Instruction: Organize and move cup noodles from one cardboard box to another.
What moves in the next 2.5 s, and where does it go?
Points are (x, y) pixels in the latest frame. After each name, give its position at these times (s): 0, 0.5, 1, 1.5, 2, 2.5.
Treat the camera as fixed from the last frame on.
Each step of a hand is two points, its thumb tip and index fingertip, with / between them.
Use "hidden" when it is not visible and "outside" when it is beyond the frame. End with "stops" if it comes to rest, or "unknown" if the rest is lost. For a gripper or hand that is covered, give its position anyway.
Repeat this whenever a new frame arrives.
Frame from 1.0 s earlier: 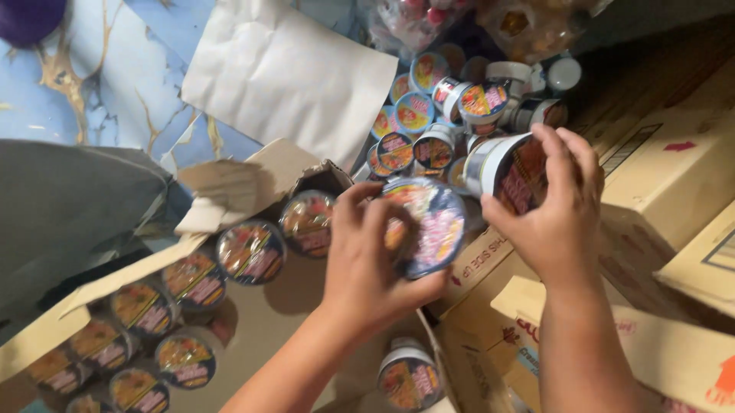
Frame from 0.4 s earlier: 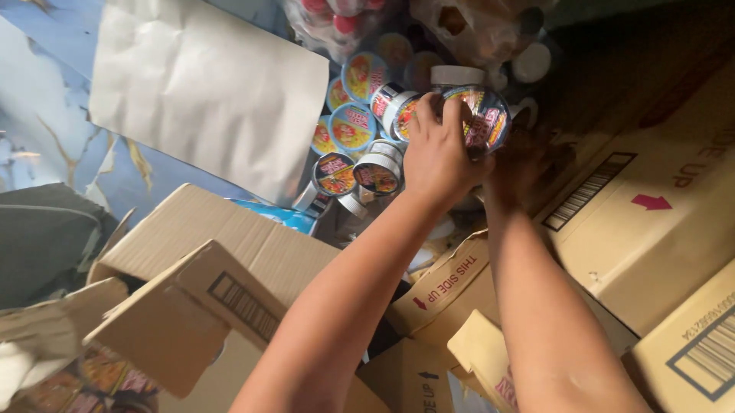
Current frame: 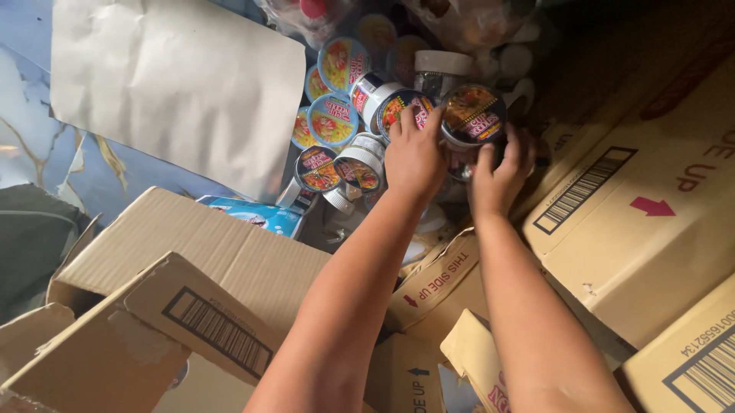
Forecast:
dark-lidded noodle cup: (473, 115) (230, 280) stops
dark-lidded noodle cup: (466, 162) (450, 151) (426, 134) stops
dark-lidded noodle cup: outside outside outside (369, 381) (249, 354) outside
dark-lidded noodle cup: (91, 399) (91, 399) (91, 399) (91, 399) (91, 399) outside
left hand: (444, 146)/(441, 103) (458, 150)/(460, 128) outside/(209, 412) (323, 382)/(318, 353) (228, 291)/(191, 272) (265, 375)/(197, 351)
right hand: (493, 142)/(514, 125) (510, 119)/(536, 92) (341, 361)/(333, 361) outside/(346, 352) (274, 353)/(229, 309) outside/(258, 366)

